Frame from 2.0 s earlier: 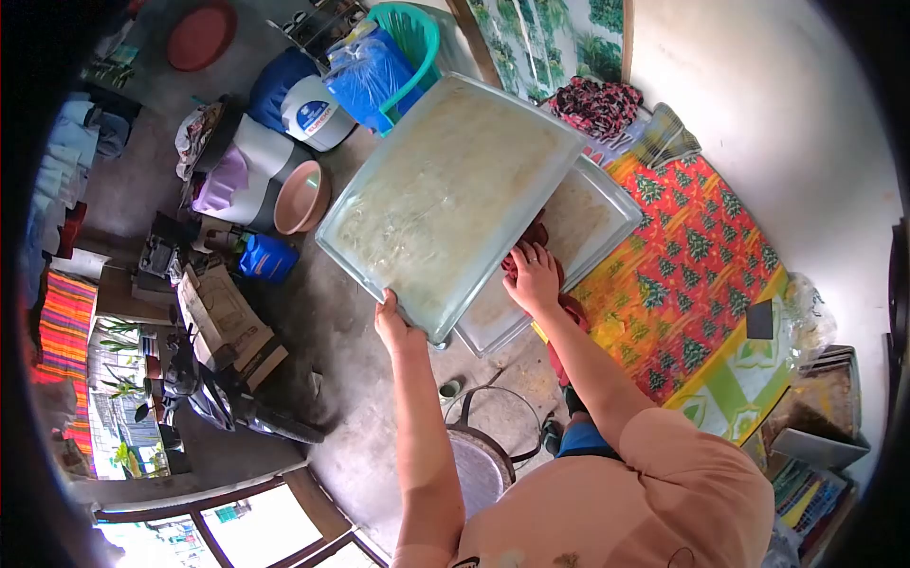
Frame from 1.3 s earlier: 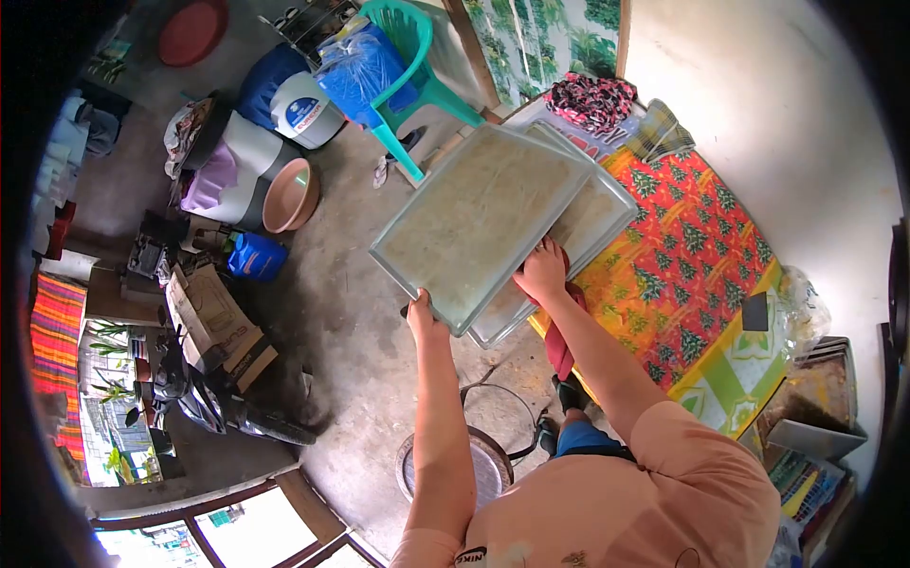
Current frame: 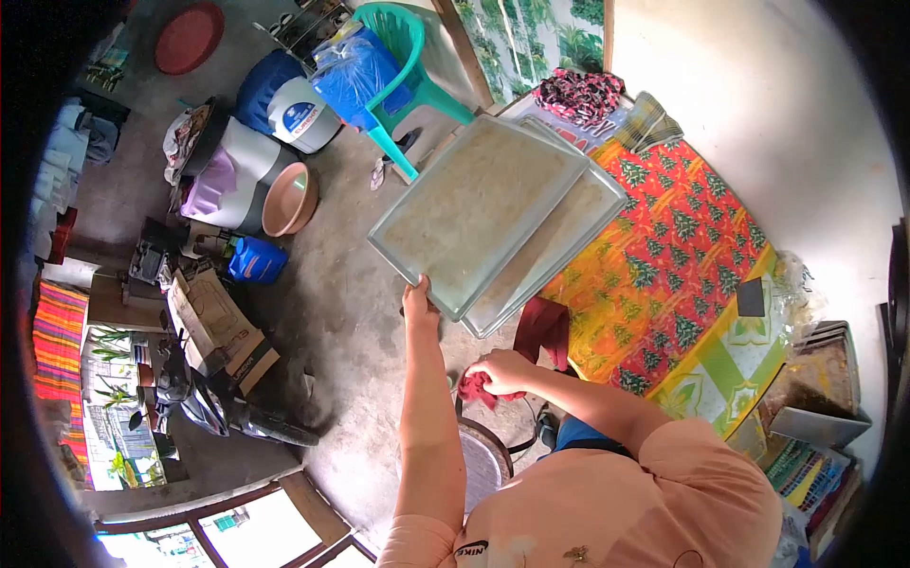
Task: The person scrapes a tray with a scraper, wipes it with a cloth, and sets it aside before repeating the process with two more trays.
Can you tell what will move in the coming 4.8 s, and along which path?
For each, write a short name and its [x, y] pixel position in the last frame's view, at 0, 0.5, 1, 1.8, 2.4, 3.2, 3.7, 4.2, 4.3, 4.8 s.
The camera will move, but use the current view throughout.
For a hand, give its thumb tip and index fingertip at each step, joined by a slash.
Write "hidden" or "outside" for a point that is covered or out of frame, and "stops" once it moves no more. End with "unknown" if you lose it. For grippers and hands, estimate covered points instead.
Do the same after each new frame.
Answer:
metal baking tray: [476, 212] [501, 221] [502, 217] [512, 222] stops
dark red cloth: [512, 362] [519, 343] [519, 301] [506, 423] [605, 441] [681, 426] [681, 426] [681, 426] [681, 426] [695, 418]
metal baking tray: hidden hidden hidden hidden [733, 491] [756, 478] [752, 487] [761, 561] outside outside
left hand: [424, 275]/[425, 270] [442, 285]/[443, 290] [455, 299]/[431, 287] [510, 420]/[537, 399] [609, 437]/[616, 419] [685, 492]/[686, 479] [693, 494]/[695, 481] [679, 546]/[678, 531] [674, 556]/[672, 543] outside
right hand: [488, 386]/[470, 375] [508, 355]/[497, 337] [534, 292]/[525, 269] [527, 455]/[525, 416] [661, 506]/[660, 497] [732, 473]/[739, 457] [728, 474]/[727, 469] [755, 526]/[760, 518] [756, 536]/[761, 529] [788, 452]/[804, 433]

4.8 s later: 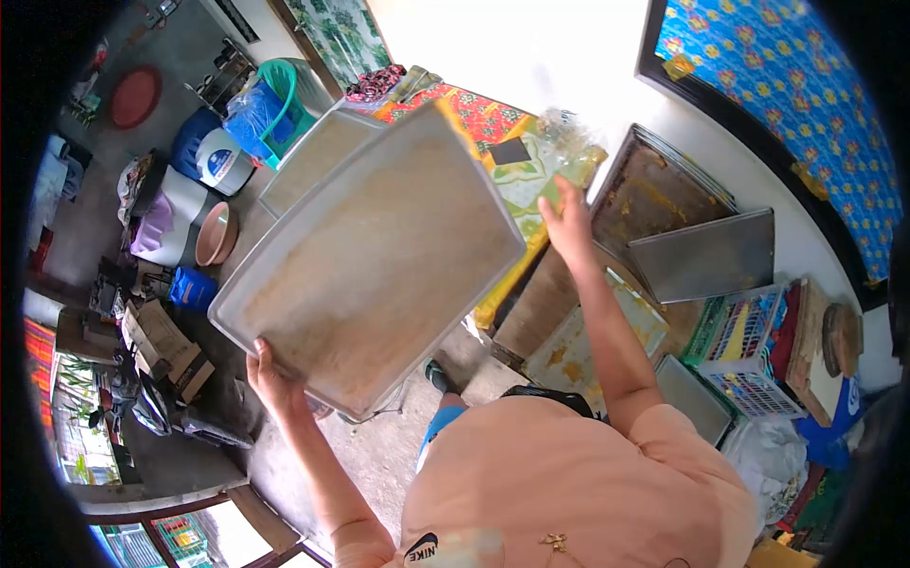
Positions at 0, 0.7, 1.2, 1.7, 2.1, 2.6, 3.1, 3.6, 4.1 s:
dark red cloth: [457, 237] [482, 230] [546, 206] stops
metal baking tray: [373, 266] [286, 217] [383, 220] [389, 218] [381, 234] [373, 233] [368, 231] [364, 217] [371, 216]
dark flat scraper: [509, 151] [509, 151] [502, 150] [510, 143] [475, 188] [444, 180] [426, 164] [382, 201] [316, 243]
left hand: [260, 341]/[261, 333] [227, 276]/[232, 275] [322, 259]/[325, 260] [322, 263]/[327, 269] [314, 280]/[319, 286] [316, 280]/[320, 288] [316, 279]/[321, 287] [312, 250]/[329, 254] [343, 302]/[349, 301]
right hand: [540, 200]/[556, 179] [477, 215]/[481, 204] [491, 163]/[506, 137] [503, 144]/[512, 131] [477, 176]/[484, 178] [434, 175]/[463, 170] [414, 157]/[436, 143] [378, 196]/[387, 173] [318, 240]/[319, 230]

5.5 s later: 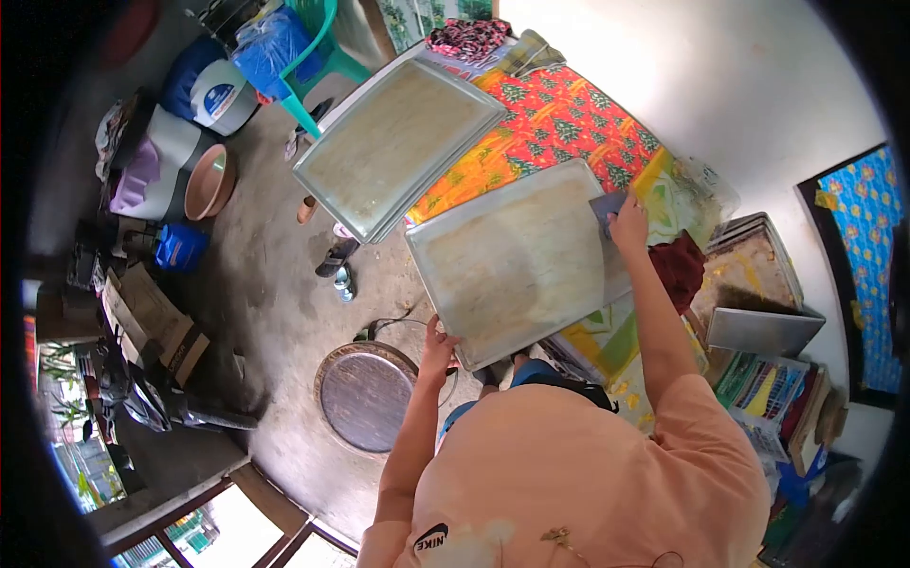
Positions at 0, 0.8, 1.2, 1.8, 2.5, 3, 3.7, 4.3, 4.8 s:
dark flat scraper: [607, 210] [562, 203] [521, 229] [621, 226] [608, 245] [587, 261] [622, 239] [567, 181] [521, 204]
right hand: [606, 211]/[633, 189] [555, 217]/[573, 190] [521, 241]/[538, 208] [607, 240]/[637, 223] [589, 264]/[617, 247] [580, 274]/[608, 257] [613, 251]/[645, 237] [559, 195]/[589, 173] [529, 214]/[552, 186]

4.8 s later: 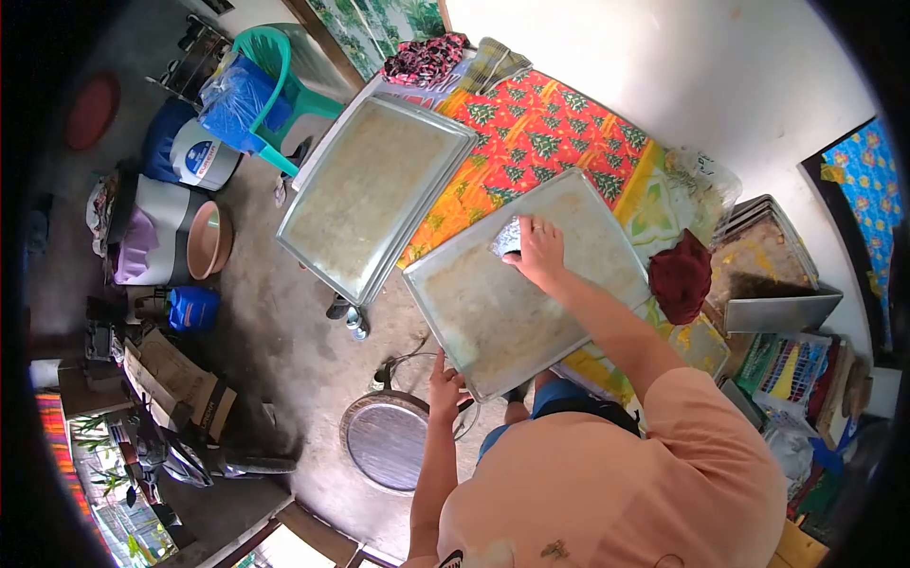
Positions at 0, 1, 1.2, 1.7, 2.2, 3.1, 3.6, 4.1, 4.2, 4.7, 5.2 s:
dark flat scraper: [508, 239] [457, 251] [446, 249] [494, 226] [503, 268] [479, 333] [530, 316] [541, 297] [617, 266] [570, 278] [563, 276]
left hand: [464, 376]/[441, 348] [463, 377]/[442, 349] [460, 378]/[442, 350] [461, 356]/[451, 335] [472, 378]/[471, 363] [475, 393]/[465, 364] [479, 396]/[473, 366] [476, 398]/[468, 365] [477, 400]/[468, 366] [478, 392]/[468, 362] [477, 389]/[463, 358]
right hand: [517, 248]/[537, 214] [464, 266]/[464, 224] [451, 267]/[453, 227] [487, 247]/[507, 215] [502, 286]/[525, 255] [483, 343]/[506, 310] [535, 332]/[567, 299] [535, 318]/[564, 289] [607, 280]/[642, 265] [565, 301]/[593, 271] [558, 296]/[590, 265]

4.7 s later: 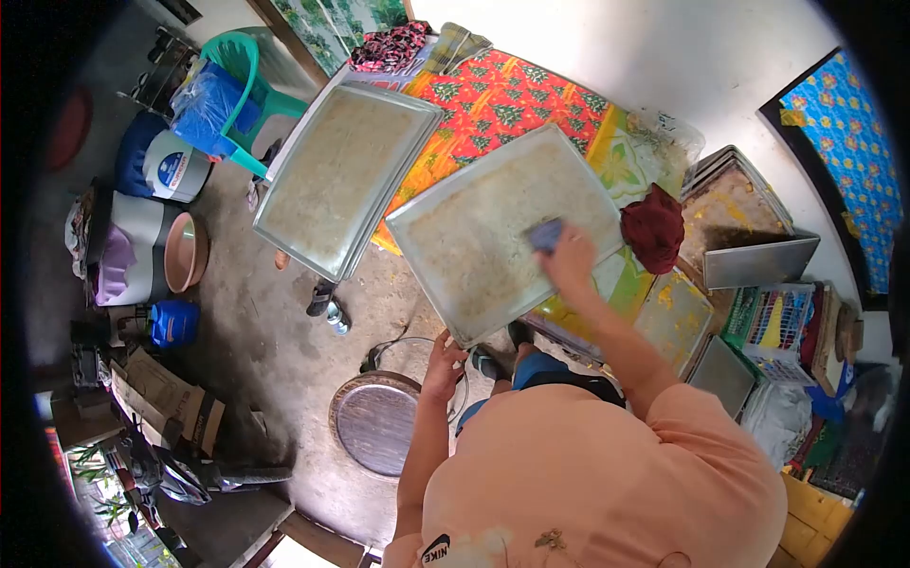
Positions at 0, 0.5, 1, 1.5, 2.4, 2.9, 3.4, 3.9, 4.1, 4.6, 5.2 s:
dark flat scraper: [543, 234] [537, 234] [487, 251] [496, 227] [420, 297] [425, 292] [575, 166] [534, 146] [538, 144] [504, 165] [517, 146]
left hand: [464, 355]/[451, 327] [463, 351]/[445, 324] [459, 344]/[443, 322] [462, 350]/[444, 326] [461, 370]/[452, 352] [442, 370]/[438, 357] [452, 340]/[432, 323] [453, 331]/[424, 303] stops
right hand: [541, 257]/[565, 225] [534, 254]/[562, 220] [500, 259]/[519, 222] [492, 254]/[510, 220] [423, 314]/[435, 269] [433, 296]/[413, 287] [568, 177]/[598, 158] [539, 165]/[552, 130] [542, 162]/[552, 123] [509, 172]/[504, 132] [515, 148]/[516, 129]

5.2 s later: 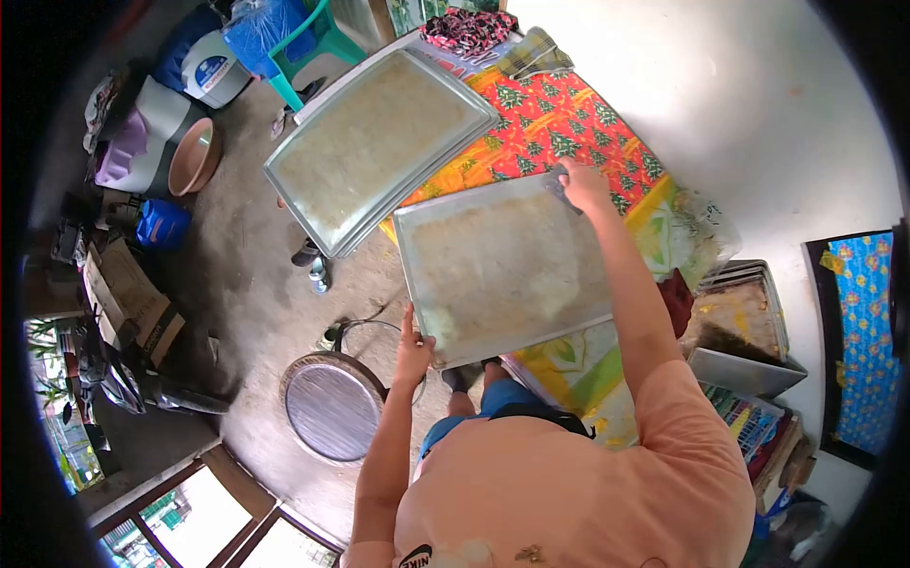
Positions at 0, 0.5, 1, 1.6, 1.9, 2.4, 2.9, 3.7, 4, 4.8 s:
dark flat scraper: [562, 185] [526, 182] [511, 184] [475, 202] [476, 191] [468, 195] [450, 201] [430, 214] [419, 225] [409, 242]
left hand: [432, 343]/[409, 306] [438, 319]/[398, 284] stops
right hand: [559, 187]/[567, 167] [522, 199]/[525, 170] [511, 196]/[516, 166] [478, 210]/[480, 182] [475, 204]/[478, 174] [469, 209]/[472, 179] [452, 212]/[455, 185] [432, 224]/[430, 196] [425, 236]/[420, 207] [417, 257]/[409, 228]

